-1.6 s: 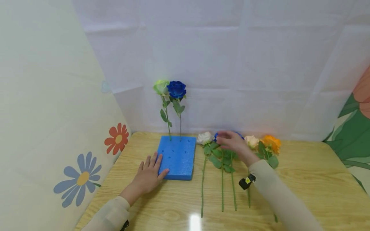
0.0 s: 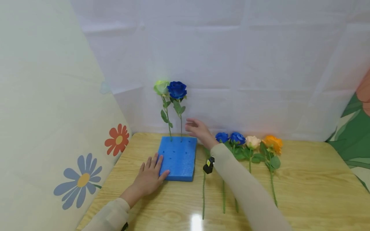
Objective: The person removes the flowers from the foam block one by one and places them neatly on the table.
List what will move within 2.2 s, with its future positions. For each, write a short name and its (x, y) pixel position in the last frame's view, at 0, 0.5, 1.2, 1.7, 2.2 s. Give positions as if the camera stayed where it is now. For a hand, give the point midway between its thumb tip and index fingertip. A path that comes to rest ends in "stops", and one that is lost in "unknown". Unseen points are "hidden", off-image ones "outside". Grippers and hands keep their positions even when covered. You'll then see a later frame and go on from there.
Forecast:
dark blue rose with brownish stem: (179, 105) (179, 105) (179, 105) (179, 104) (182, 97)
right hand: (175, 123) (171, 120) (168, 123) (167, 123) (169, 118)

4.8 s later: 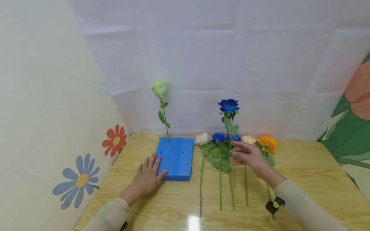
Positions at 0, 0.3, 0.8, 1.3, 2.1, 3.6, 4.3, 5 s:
dark blue rose with brownish stem: (230, 127) (238, 129) (249, 135) (257, 142) (273, 147) (288, 155) stops
right hand: (219, 146) (226, 149) (238, 154) (246, 158) (260, 164) (278, 171) (275, 171) (279, 171)

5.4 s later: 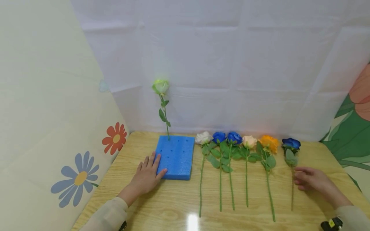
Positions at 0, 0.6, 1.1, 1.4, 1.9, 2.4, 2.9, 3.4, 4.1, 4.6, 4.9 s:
right hand: (282, 170) (273, 162) (256, 151) (249, 147) (237, 143) (224, 140) (212, 138) (204, 137) (193, 135) (179, 135) (174, 133)

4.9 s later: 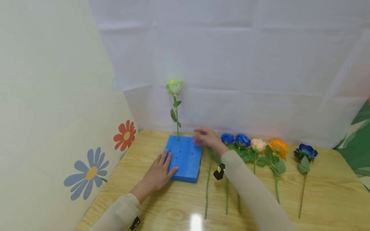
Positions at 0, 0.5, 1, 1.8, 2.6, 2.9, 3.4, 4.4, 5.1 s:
pale green rose: (176, 104) (176, 104) (176, 104) (174, 101) (180, 100) (188, 100) (204, 105) (250, 121) (279, 130)
right hand: (182, 133) (174, 130) (169, 128) (164, 126) (170, 127) (177, 128) (194, 133) (234, 147) (261, 157)

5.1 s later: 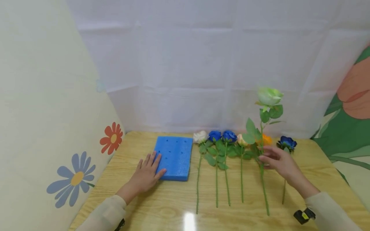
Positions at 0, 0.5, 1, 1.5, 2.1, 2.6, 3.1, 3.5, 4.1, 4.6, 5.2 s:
pale green rose: (262, 124) (279, 133) (288, 138) (297, 142) (303, 146) (307, 150) (310, 153) (309, 154) (309, 159) (299, 160) (294, 160)
right hand: (248, 151) (264, 160) (275, 164) (284, 167) (292, 171) (296, 172) (299, 173) (299, 175) (299, 178) (293, 179) (289, 178)

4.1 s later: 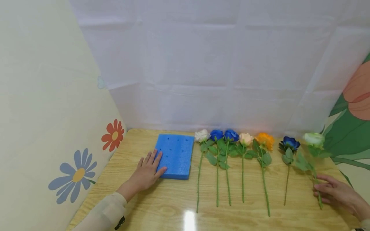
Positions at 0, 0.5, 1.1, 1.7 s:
pale green rose: (312, 160) (302, 161) (297, 160) (297, 161)
right hand: (302, 179) (295, 180) (291, 179) (290, 177)

